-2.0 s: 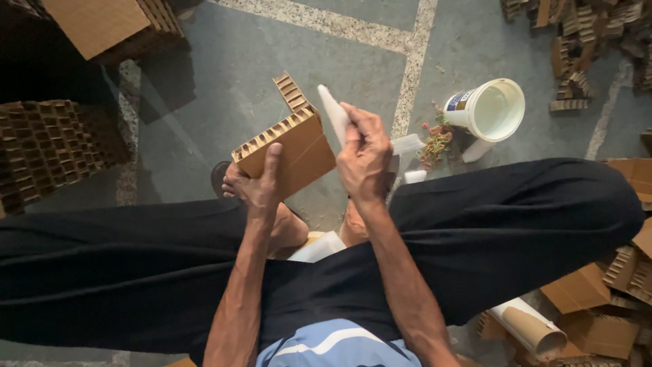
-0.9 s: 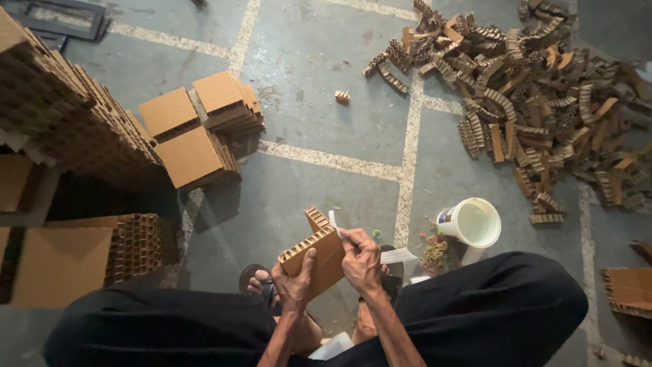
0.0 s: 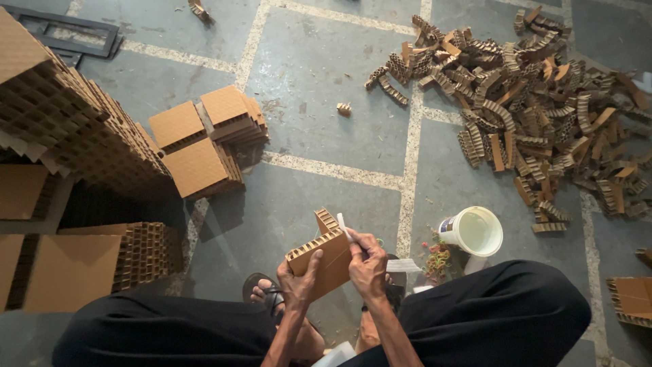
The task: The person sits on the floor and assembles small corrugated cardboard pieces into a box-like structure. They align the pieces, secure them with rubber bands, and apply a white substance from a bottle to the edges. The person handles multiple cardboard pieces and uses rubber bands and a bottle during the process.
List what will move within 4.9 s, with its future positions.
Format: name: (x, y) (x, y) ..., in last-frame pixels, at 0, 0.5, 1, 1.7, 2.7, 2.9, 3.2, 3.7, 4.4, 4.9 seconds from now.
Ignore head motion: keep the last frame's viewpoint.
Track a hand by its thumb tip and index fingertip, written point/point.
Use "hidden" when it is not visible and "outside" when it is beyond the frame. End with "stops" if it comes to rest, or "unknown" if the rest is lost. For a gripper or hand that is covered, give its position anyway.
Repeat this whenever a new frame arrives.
folded cardboard corner with rubber band: (323, 257) (323, 259) (322, 258) (319, 259) (316, 257) (315, 257) (316, 256) (311, 247) (307, 246) (314, 244)
long thin white foam strip: (344, 227) (344, 228) (342, 227) (338, 226) (336, 224) (336, 225) (336, 223) (342, 236) (342, 262) (377, 235)
left hand: (318, 252)/(312, 254) (319, 252)/(314, 253) (317, 253)/(307, 255) (314, 254)/(308, 257) (309, 252)/(305, 256) (309, 251)/(304, 257) (306, 250)/(301, 255) (283, 246)/(290, 244) stops
right hand: (354, 242)/(347, 228) (354, 242)/(348, 230) (354, 243)/(348, 232) (351, 244)/(345, 232) (348, 243)/(340, 228) (348, 244)/(340, 227) (349, 242)/(343, 226) (357, 248)/(346, 228) (361, 273)/(341, 258) (394, 250)/(380, 224)

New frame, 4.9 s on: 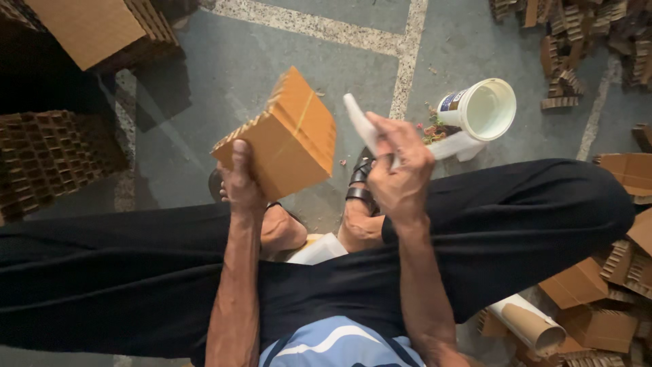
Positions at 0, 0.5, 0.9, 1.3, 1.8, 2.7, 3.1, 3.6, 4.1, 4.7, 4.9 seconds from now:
folded cardboard corner with rubber band: (283, 138) (289, 153) (291, 152) (305, 165) (301, 157) (280, 142) (275, 135) (268, 129) (281, 133) (279, 134) (286, 134)
long thin white foam strip: (367, 127) (312, 118) (317, 129) (330, 122) (329, 123) (313, 143) (318, 156) (336, 160) (325, 133) (322, 140) (328, 133)
left hand: (238, 145)/(249, 135) (267, 151)/(257, 149) (265, 151)/(249, 149) (291, 155)/(287, 153) (284, 150)/(286, 152) (243, 142)/(250, 135) (235, 141)/(251, 135) (214, 142)/(242, 122) (228, 143)/(252, 126) (229, 148)/(255, 133) (239, 149)/(257, 138)
right hand: (387, 148)/(372, 113) (339, 149)/(319, 115) (346, 154)/(320, 127) (354, 147)/(335, 118) (346, 145)/(336, 124) (336, 163)/(314, 140) (349, 175)/(322, 156) (365, 169)/(346, 154) (353, 159)/(336, 130) (349, 163)/(328, 138) (353, 156)/(337, 131)

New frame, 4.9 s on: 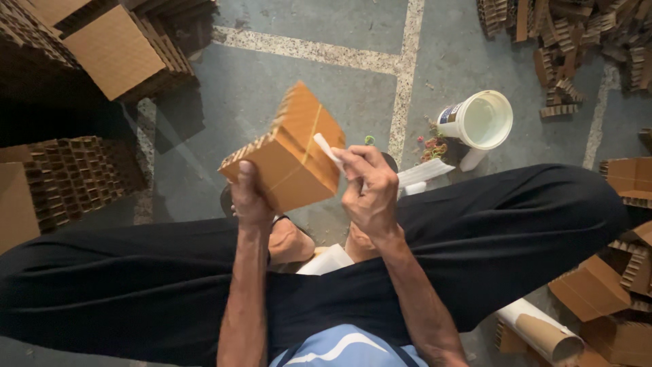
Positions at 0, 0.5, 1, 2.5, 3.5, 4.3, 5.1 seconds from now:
folded cardboard corner with rubber band: (289, 152) (299, 168) (305, 169) (279, 149) (285, 150) (300, 155) (298, 161)
long thin white foam strip: (328, 150) (328, 150) (330, 145) (315, 163) (348, 158) (336, 156) (335, 161)
left hand: (245, 167)/(263, 157) (274, 169)/(270, 161) (280, 170)/(266, 163) (241, 158)/(249, 151) (215, 156)/(244, 156) (289, 162)/(279, 155) (291, 176)/(278, 169)
right hand: (353, 171)/(336, 148) (348, 172)/(332, 148) (352, 169)/(336, 142) (347, 182)/(326, 160) (357, 157)/(336, 142) (321, 162)/(346, 143) (316, 176)/(344, 153)

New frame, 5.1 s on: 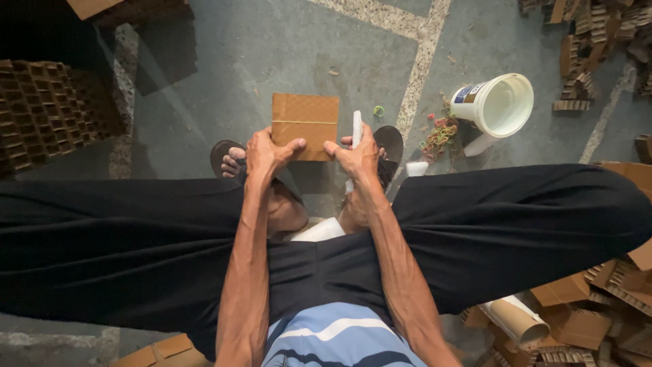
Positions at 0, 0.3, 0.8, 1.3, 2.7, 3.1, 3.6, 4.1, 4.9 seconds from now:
folded cardboard corner with rubber band: (305, 125) (304, 125) (301, 127) (304, 124) outside stops
long thin white foam strip: (357, 135) (355, 134) (357, 132) (353, 132) (348, 132) (316, 174) stops
flat three-panel honeycomb cardboard piece: (97, 7) (97, 7) (97, 7) (97, 7) (97, 7) outside (369, 20) (376, 78) (383, 45)
left hand: (301, 143)/(286, 134) (301, 142)/(287, 133) (299, 144)/(283, 136) (300, 141)/(284, 136) outside outside (345, 81)/(309, 85) (288, 81)/(293, 70) (279, 94)/(272, 86)
right hand: (327, 146)/(358, 124) (326, 145)/(357, 122) (330, 143)/(358, 121) (326, 143)/(349, 127) (330, 143)/(349, 132) (297, 170)/(308, 141) (337, 110)/(364, 60) (418, 107)/(410, 94) (485, 159)/(473, 145)

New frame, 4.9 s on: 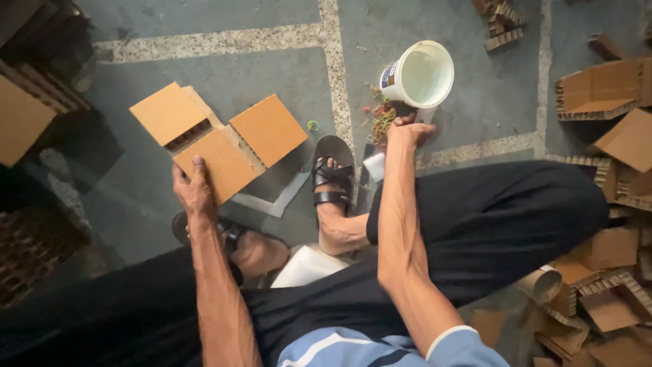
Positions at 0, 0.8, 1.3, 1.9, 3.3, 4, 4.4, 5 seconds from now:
flat three-panel honeycomb cardboard piece: (219, 138) (232, 103) (224, 106) (200, 116) (41, 259) (29, 278) (44, 279) (122, 262)
thick white foam block: (425, 116) (477, 100) (429, 70) (417, 84) (275, 139) (282, 141) (283, 141) (276, 119)
left hand: (197, 156)/(189, 149) (197, 148)/(193, 142) (203, 148)/(190, 138) (194, 143)/(183, 131) (167, 164)/(162, 144) (165, 166)/(162, 144) (185, 168)/(155, 135) (193, 162)/(189, 138)
right hand: (435, 124)/(418, 114) (465, 96)/(477, 98) (421, 73)/(436, 66) (422, 74)/(421, 84) (263, 153)/(264, 132) (272, 151)/(271, 134) (276, 154)/(278, 128) (262, 139)/(265, 114)

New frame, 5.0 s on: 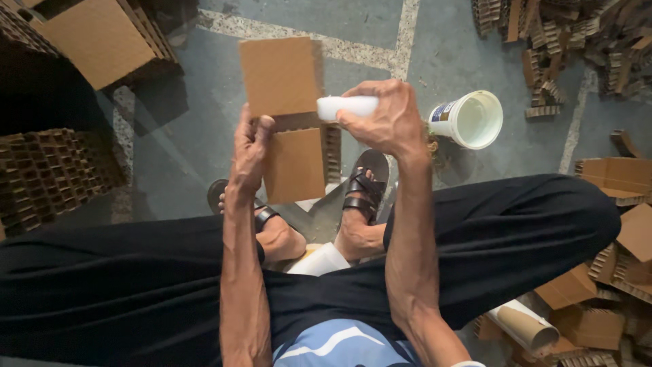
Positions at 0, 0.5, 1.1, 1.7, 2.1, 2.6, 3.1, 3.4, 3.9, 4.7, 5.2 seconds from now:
flat three-panel honeycomb cardboard piece: (290, 120) (287, 128) (293, 139) (302, 146) (296, 141) (296, 147) (295, 151) (291, 148) (293, 149) (289, 139) (289, 142)
thick white foam block: (348, 107) (345, 129) (349, 133) (368, 69) (390, 88) (369, 89) (369, 81) (347, 147) (343, 170) (372, 184) (349, 168)
left hand: (273, 120)/(271, 103) (258, 117)/(259, 99) (272, 123)/(273, 107) (280, 128)/(284, 109) (270, 127)/(281, 116) (270, 130)/(281, 117) (269, 132)/(282, 121) (267, 131)/(280, 118) (267, 131)/(276, 114) (256, 124)/(277, 114) (257, 124)/(284, 118)
right hand: (341, 113)/(347, 96) (337, 127)/(346, 115) (345, 135)/(351, 122) (355, 81)/(367, 63) (368, 107)/(379, 83) (360, 113)/(360, 80) (360, 103)/(365, 70) (348, 149)/(342, 119) (348, 182)/(336, 152) (359, 192)/(370, 163) (341, 174)/(353, 158)

